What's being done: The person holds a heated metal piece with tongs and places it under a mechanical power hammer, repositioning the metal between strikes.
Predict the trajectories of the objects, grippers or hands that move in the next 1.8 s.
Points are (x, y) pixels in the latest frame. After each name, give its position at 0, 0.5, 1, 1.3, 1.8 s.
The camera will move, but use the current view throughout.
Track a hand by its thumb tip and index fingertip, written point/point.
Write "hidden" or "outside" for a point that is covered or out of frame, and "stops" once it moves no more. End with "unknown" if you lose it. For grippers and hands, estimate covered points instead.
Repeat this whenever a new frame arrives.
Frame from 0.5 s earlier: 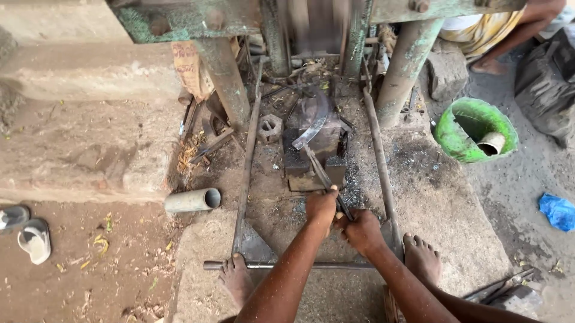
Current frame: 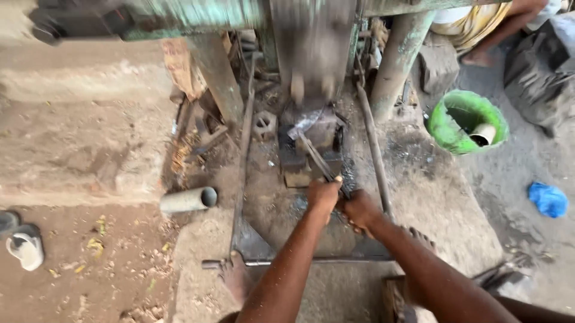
long metal tongs: (323, 166) (326, 168) (325, 168) (320, 173) (314, 178)
left hand: (339, 177)/(331, 176) (341, 185)/(339, 185) (340, 186)/(340, 189) (328, 181)/(333, 192) (321, 184)/(325, 193)
right hand: (336, 202)/(342, 213) (337, 202)/(343, 214) (339, 204)/(342, 213) (332, 210)/(339, 222) (328, 219)/(326, 222)

